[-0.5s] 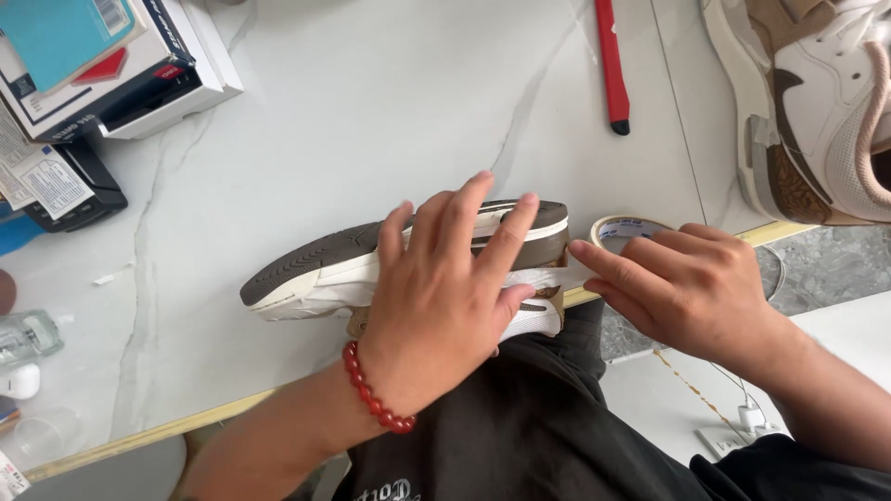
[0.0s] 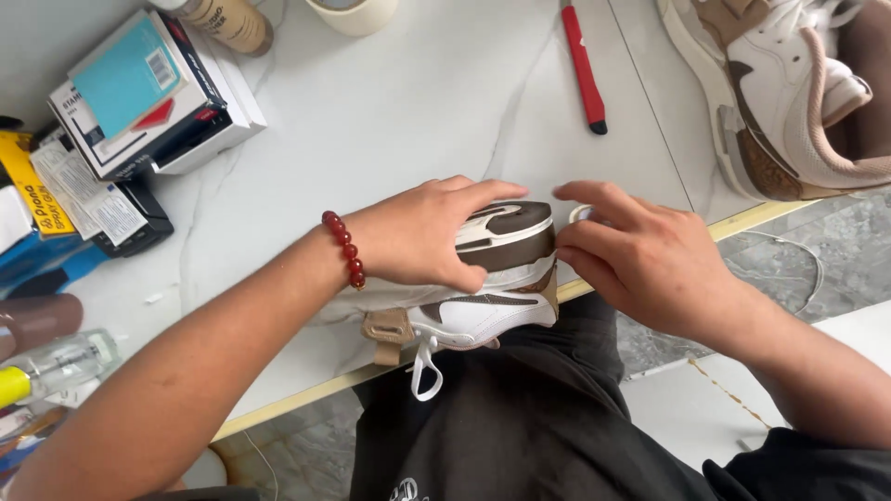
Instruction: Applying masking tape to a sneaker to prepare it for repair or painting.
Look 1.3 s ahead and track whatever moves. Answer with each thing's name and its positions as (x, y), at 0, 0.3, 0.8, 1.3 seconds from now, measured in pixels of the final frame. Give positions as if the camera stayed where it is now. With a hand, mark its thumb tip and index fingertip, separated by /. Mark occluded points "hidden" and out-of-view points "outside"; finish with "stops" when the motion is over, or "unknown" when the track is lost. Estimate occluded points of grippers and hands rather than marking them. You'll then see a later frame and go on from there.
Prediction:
white and brown sneaker: (439, 278) (444, 301) (417, 377) (411, 408)
roll of masking tape: (592, 223) (564, 213) (491, 245) (470, 297)
left hand: (471, 285)/(522, 190) (467, 310)/(509, 192) (428, 334)/(429, 239) (437, 379)/(405, 262)
right hand: (563, 256)/(569, 247) (555, 259)/(561, 249) (502, 286)/(492, 271) (464, 303)/(457, 293)

